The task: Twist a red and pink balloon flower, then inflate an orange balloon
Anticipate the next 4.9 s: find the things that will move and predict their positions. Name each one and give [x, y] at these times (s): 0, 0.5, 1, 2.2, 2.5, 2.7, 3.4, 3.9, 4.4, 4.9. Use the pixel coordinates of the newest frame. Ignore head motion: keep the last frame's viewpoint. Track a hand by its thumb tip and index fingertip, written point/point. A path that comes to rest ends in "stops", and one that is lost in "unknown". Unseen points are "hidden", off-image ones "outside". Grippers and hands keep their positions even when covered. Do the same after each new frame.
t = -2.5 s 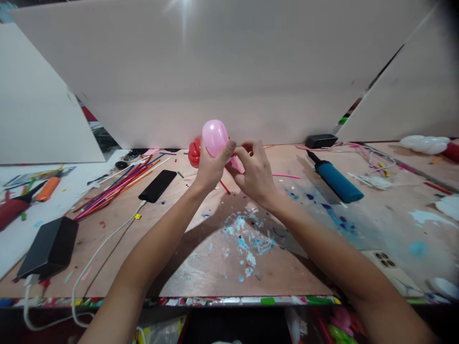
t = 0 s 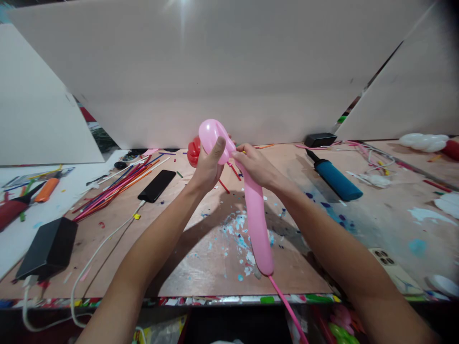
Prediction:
long pink balloon: [245, 174] [244, 174] [220, 175] [262, 215] [271, 219] [268, 209] [227, 201] [209, 189] [196, 198] [186, 195]
left hand: [223, 133]/[231, 135] [204, 122]/[236, 126] [230, 182]/[206, 156] [224, 226]/[224, 207] [227, 225]/[222, 211] [226, 225]/[226, 206] [225, 219]/[231, 196] [233, 233]/[233, 212] [233, 222]/[237, 220] [228, 216]/[230, 215]
right hand: [232, 154]/[234, 158] [224, 158]/[226, 146] [218, 192]/[227, 168] [228, 220]/[224, 208] [235, 212]/[231, 204] [232, 213]/[226, 198] [233, 206]/[227, 194] [224, 207]/[230, 200] [230, 214]/[216, 209] [230, 212]/[228, 212]

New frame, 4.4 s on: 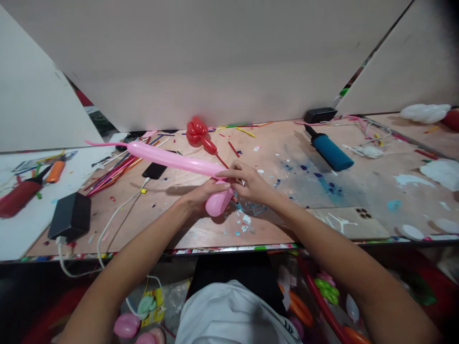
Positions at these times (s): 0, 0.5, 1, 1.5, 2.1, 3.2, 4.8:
long pink balloon: [197, 167] [188, 165] [179, 157] [209, 161] [221, 145] [219, 131] [153, 137]
left hand: [231, 185]/[235, 187] [227, 181]/[229, 182] [224, 182]/[224, 175] [222, 180]/[222, 171] [229, 173]/[231, 166] [228, 171]/[222, 174] [224, 173]/[216, 181]
right hand: [229, 180]/[216, 177] [229, 179]/[226, 180] [227, 177]/[226, 178] [227, 174]/[227, 176] [231, 173]/[228, 173] [225, 173]/[225, 175] [217, 180]/[219, 182]

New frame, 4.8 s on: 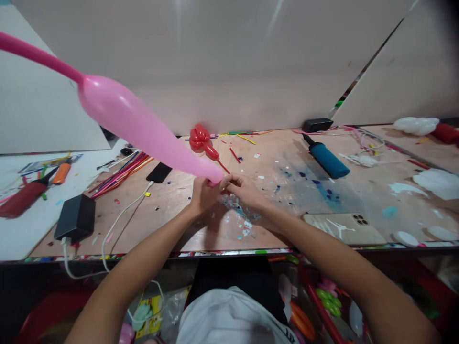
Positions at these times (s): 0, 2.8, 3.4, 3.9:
long pink balloon: [161, 143] [200, 227] [289, 225] [260, 148]
left hand: [227, 178]/[219, 186] [235, 192]/[234, 186] [229, 185]/[235, 183] [225, 181]/[225, 184]
right hand: [220, 184]/[222, 187] [233, 184]/[232, 188] [229, 186]/[228, 189] [227, 177]/[225, 173]

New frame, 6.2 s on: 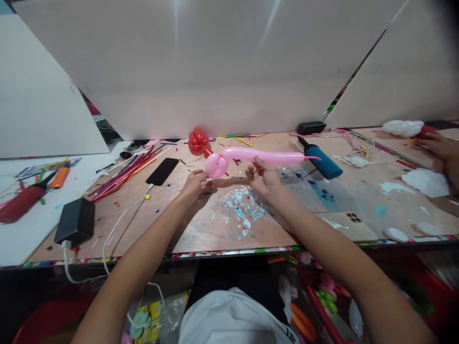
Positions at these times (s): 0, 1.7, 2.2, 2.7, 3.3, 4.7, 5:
long pink balloon: [242, 155] [230, 171] [225, 177] [224, 184] [226, 179] stops
left hand: [211, 170]/[207, 171] [215, 171]/[217, 173] [207, 173]/[205, 173] [219, 181]/[214, 178] [227, 191]/[230, 187] [229, 191]/[231, 195] [229, 192]/[231, 195]
right hand: [253, 157]/[259, 160] [233, 169]/[233, 171] [231, 172]/[234, 175] [226, 180]/[232, 181] [224, 191]/[224, 184] [227, 189]/[227, 184] [230, 189]/[227, 186]

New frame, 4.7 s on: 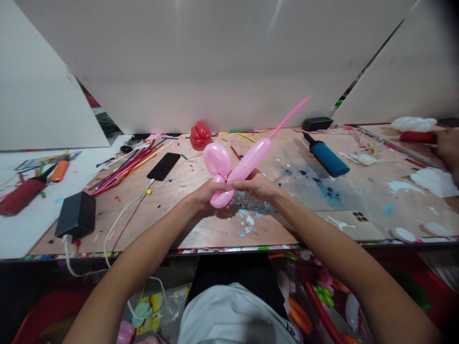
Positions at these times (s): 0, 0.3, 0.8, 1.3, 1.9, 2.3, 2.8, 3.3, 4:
left hand: [232, 188]/[234, 191] [232, 188]/[234, 191] [234, 186]/[237, 191] [238, 184]/[235, 183] [235, 188]/[238, 181] [218, 166]/[239, 183] [230, 180]/[232, 186] [232, 181]/[229, 181] [225, 170]/[229, 180]
right hand: [231, 185]/[230, 180] [234, 186]/[231, 182] [238, 186]/[233, 173] [234, 174]/[235, 169] [240, 162]/[247, 158] [236, 168]/[241, 164] [236, 171]/[237, 161] [234, 168]/[236, 171] [238, 169]/[239, 165]

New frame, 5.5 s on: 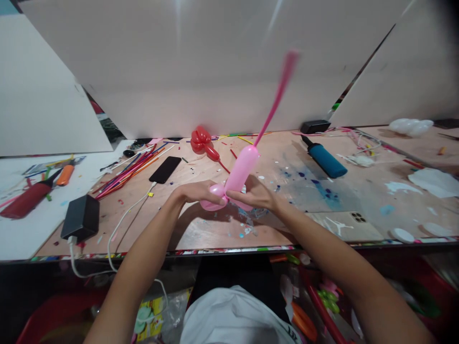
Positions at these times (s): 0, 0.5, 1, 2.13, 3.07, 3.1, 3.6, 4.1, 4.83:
long pink balloon: [233, 186] [235, 184] [235, 173] [231, 165] [228, 181] [228, 181] [230, 172] [230, 174] [227, 168]
left hand: [227, 202]/[229, 201] [226, 195]/[230, 190] [238, 194]/[236, 178] [230, 178]/[230, 166] [227, 184]/[227, 186] [226, 184]/[226, 186] [218, 168]/[222, 168] [224, 171]/[219, 169] [223, 171]/[216, 162]
right hand: [225, 194]/[230, 194] [229, 174]/[230, 180] [233, 167]/[233, 172] [237, 169]/[235, 171] unknown

